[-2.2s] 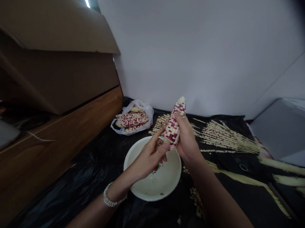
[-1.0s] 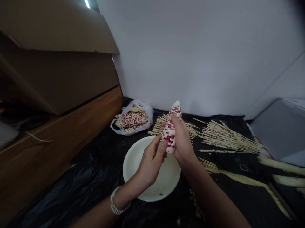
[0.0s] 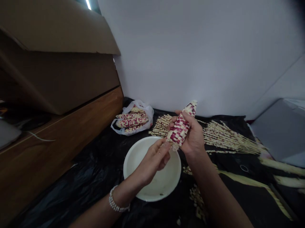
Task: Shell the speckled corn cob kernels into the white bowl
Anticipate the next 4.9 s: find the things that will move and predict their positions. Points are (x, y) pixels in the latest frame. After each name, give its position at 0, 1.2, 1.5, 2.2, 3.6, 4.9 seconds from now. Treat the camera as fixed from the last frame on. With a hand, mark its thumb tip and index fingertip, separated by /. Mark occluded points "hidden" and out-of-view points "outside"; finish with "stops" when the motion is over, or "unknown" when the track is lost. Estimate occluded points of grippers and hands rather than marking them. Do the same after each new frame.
purple and white speckled corn cob: (182, 125) (181, 125) (181, 125) (181, 126) (177, 127) (173, 127)
left hand: (172, 141)/(171, 145) (169, 145)/(171, 149) (169, 145)/(170, 148) (170, 152)/(169, 154) (161, 143)/(165, 144) (163, 154)/(161, 148)
right hand: (182, 112)/(177, 113) (175, 117)/(176, 112) (175, 116)/(176, 112) (185, 113)/(180, 114) (169, 121)/(173, 118) (166, 118)/(168, 121)

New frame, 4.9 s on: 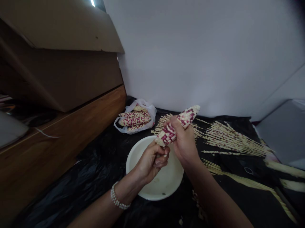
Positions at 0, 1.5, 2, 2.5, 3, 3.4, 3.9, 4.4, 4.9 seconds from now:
purple and white speckled corn cob: (177, 127) (179, 126) (207, 118) (193, 120) (179, 123) (178, 122) (179, 122) (175, 123) (180, 126)
left hand: (166, 153)/(165, 147) (165, 151)/(164, 144) outside (217, 218)/(220, 224) (169, 134)/(172, 137) (169, 132)/(173, 145) unknown
right hand: (170, 117)/(172, 120) (176, 124)/(177, 118) (206, 110)/(204, 108) (193, 117)/(193, 110) (174, 119)/(177, 117) (177, 116)/(173, 119) (176, 119)/(176, 117) (171, 122)/(172, 119) (178, 116)/(176, 119)

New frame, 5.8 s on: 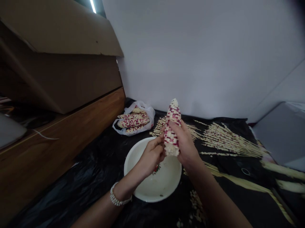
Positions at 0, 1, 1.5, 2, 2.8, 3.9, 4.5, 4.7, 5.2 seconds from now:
purple and white speckled corn cob: (173, 128) (182, 129) (180, 130) (175, 129) (177, 129) (173, 130) stops
left hand: (166, 148)/(167, 147) (174, 141)/(174, 149) (172, 141)/(175, 143) (169, 150)/(171, 153) (173, 147)/(172, 153) (168, 146)/(168, 150) (170, 139)/(168, 153) (168, 141)/(168, 150) (167, 147)/(169, 155)
right hand: (169, 122)/(169, 123) (185, 117)/(177, 122) (182, 119)/(175, 122) (169, 124)/(171, 124) (178, 116)/(174, 123) (177, 117)/(169, 122) (174, 120)/(171, 121) (174, 120)/(171, 122) (171, 121)/(169, 123)

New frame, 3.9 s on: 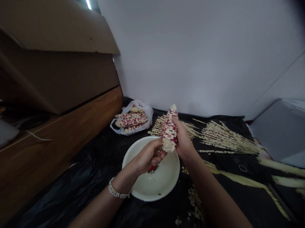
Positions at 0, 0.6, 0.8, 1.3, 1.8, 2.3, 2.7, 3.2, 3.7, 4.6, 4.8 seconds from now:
purple and white speckled corn cob: (171, 129) (170, 129) (171, 129) (169, 129) (170, 129) (169, 131) (170, 130) (167, 131) (168, 130) (167, 133) (168, 136)
left hand: (166, 145)/(166, 148) (168, 137)/(166, 152) (166, 140)/(166, 149) (165, 146)/(167, 154) (167, 142)/(169, 153) (166, 153)/(169, 152) (170, 144)/(169, 153) (165, 156)/(167, 152) (169, 139)/(167, 150) (165, 154)/(165, 152) (166, 151)/(166, 157)
right hand: (174, 116)/(167, 121) (171, 118)/(168, 120) (171, 118)/(169, 120) (168, 120)/(167, 122) (170, 119)/(168, 121) (168, 120)/(167, 122) (169, 119)/(168, 123) (162, 123)/(162, 122) (165, 120)/(165, 122) (162, 123)/(163, 125) (164, 124)/(165, 128)

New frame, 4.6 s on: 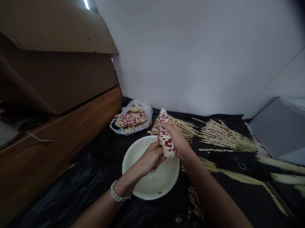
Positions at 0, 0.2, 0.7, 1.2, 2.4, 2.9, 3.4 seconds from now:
purple and white speckled corn cob: (166, 133) (167, 135) (165, 139) (165, 139) (169, 137) stops
left hand: (164, 153)/(165, 152) (165, 150)/(166, 156) (168, 150)/(165, 158) (166, 156)/(166, 157) (167, 154)/(165, 155) (166, 153)/(168, 149) (162, 154)/(164, 155)
right hand: (161, 123)/(162, 124) (163, 124)/(164, 128) (162, 128)/(162, 131) (162, 130)/(162, 130) (166, 128)/(166, 129) unknown

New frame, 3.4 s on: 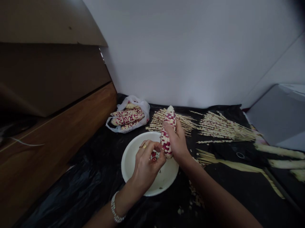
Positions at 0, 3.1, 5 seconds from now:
left hand: (161, 150)/(162, 151) (166, 151)/(169, 156) (163, 156)/(167, 148)

